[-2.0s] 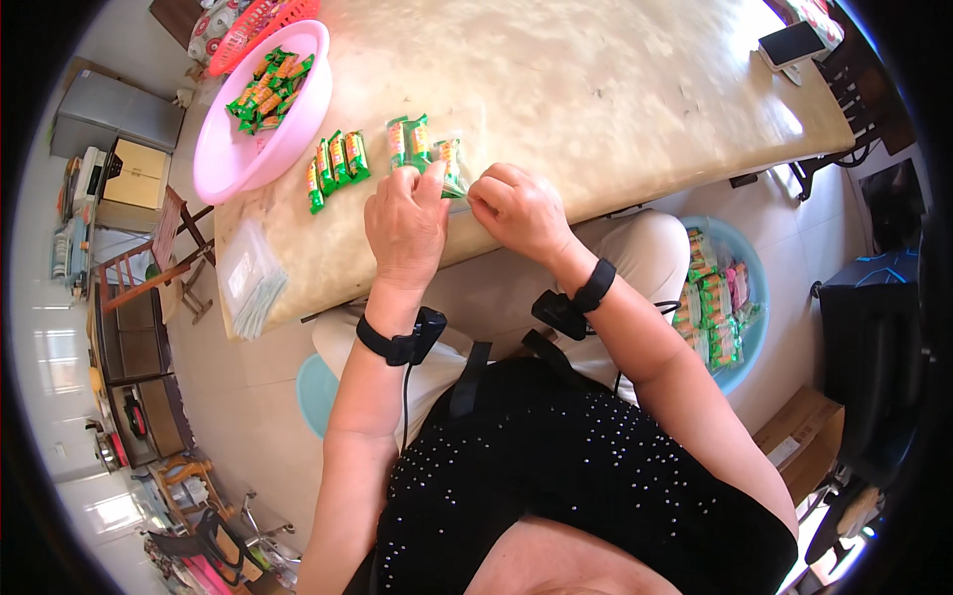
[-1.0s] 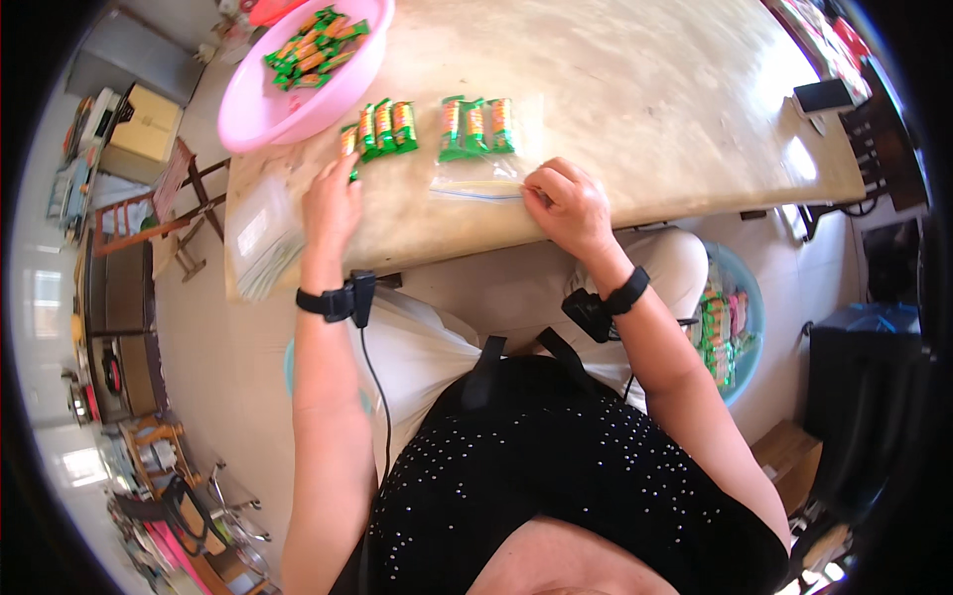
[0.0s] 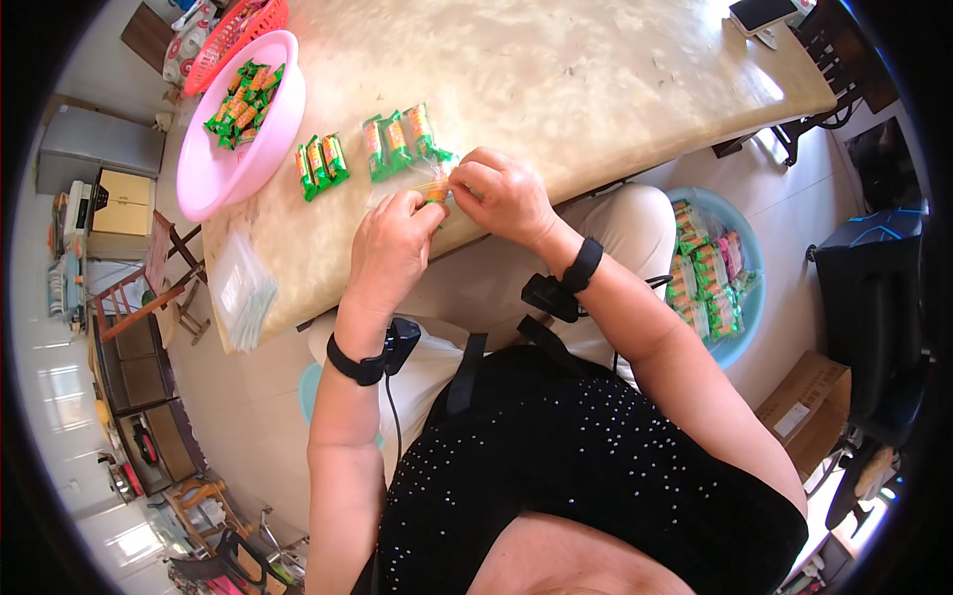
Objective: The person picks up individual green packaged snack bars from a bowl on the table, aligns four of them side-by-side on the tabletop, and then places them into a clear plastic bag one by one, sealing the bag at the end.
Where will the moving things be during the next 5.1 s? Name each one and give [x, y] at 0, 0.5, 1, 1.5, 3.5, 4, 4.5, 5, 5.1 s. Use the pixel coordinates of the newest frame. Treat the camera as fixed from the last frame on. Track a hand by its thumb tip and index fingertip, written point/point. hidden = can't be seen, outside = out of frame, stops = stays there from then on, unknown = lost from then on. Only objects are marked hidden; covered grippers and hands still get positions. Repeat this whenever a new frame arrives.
clear zip plastic bag: [408, 153] [412, 146] [417, 141] [415, 154] [422, 144] [424, 140] [417, 148] stops
green packaged snack bar: [438, 180] [445, 155] [435, 115] [451, 124] stops
green packaged snack bar: [305, 171] [305, 171] [305, 171] [305, 171] [424, 135] [429, 127] stops
green packaged snack bar: [319, 164] [319, 164] [319, 164] [319, 164] [319, 164] [319, 164] [317, 157] [326, 193] [344, 221]
left hand: [430, 224]/[438, 214] [431, 200]/[430, 168] [437, 152]/[443, 127] [406, 204]/[385, 151] [419, 180]/[411, 144] [427, 164]/[425, 134] [339, 185]/[334, 159] [334, 228]/[340, 207] [346, 257]/[354, 237]

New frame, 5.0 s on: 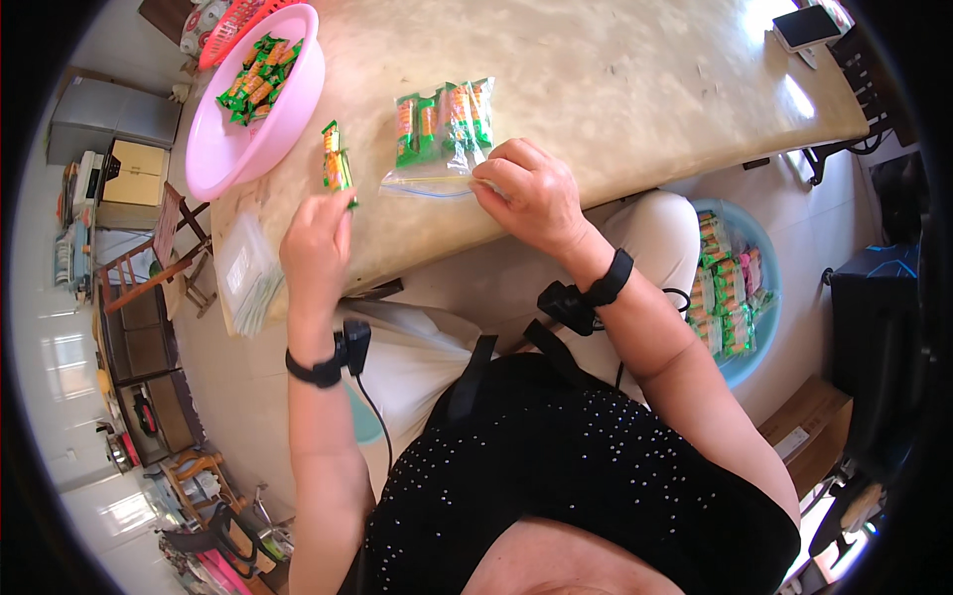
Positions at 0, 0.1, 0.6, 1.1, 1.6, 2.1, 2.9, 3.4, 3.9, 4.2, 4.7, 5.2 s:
clear zip plastic bag: [441, 137] [444, 136] [443, 137] [445, 128] [450, 131] [448, 145] [439, 151] [437, 151] [443, 150] [447, 150] [446, 152] [444, 157]
green packaged snack bar: [341, 177] [358, 210] [429, 183] [427, 146] [430, 120] [433, 129] stops
green packaged snack bar: [331, 144] [331, 144] [331, 144] [331, 144] [331, 144] [331, 144] [321, 166] [425, 245] [409, 171] [411, 155] [408, 135] [407, 140]
left hand: [348, 214]/[354, 193] [359, 248]/[368, 227] [427, 227]/[443, 210] [423, 186]/[428, 164] [422, 159]/[432, 121] [437, 188]/[433, 154] [328, 200]/[331, 182] [419, 298]/[432, 281] [417, 215]/[419, 197] [408, 198]/[399, 172] [409, 180]/[406, 175] [399, 211]/[403, 189]
right hand: [482, 181]/[483, 175] [482, 178]/[486, 174] [477, 178]/[484, 174] [474, 184]/[485, 182] [478, 184]/[482, 181] [495, 188]/[490, 185] [464, 193]/[462, 191] [453, 190]/[459, 186] [453, 203]/[455, 197] [458, 209]/[455, 204] [469, 215]/[466, 212] [495, 201]/[494, 196]

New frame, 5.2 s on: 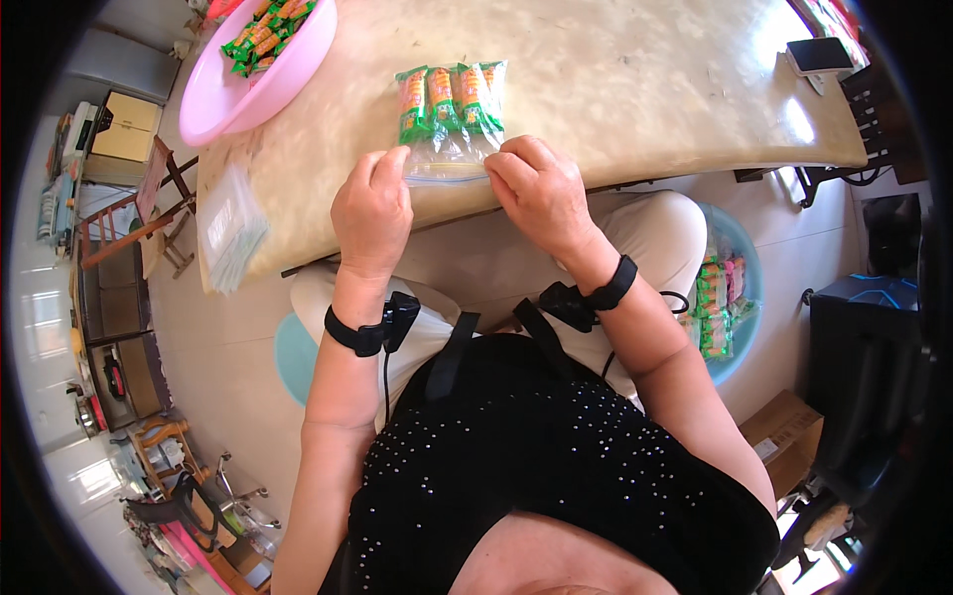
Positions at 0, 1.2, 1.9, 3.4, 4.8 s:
clear zip plastic bag: [450, 122] [427, 127] [409, 211] [373, 259] [708, 165]
left hand: [395, 172]/[403, 149] [365, 137]/[362, 137] [376, 181]/[358, 160] [291, 227]/[292, 233] [373, 120]/[376, 112]
right hand: [495, 172]/[495, 166] [481, 113]/[487, 111] [425, 139]/[434, 143] [384, 211]/[389, 199] [728, 165]/[730, 121]

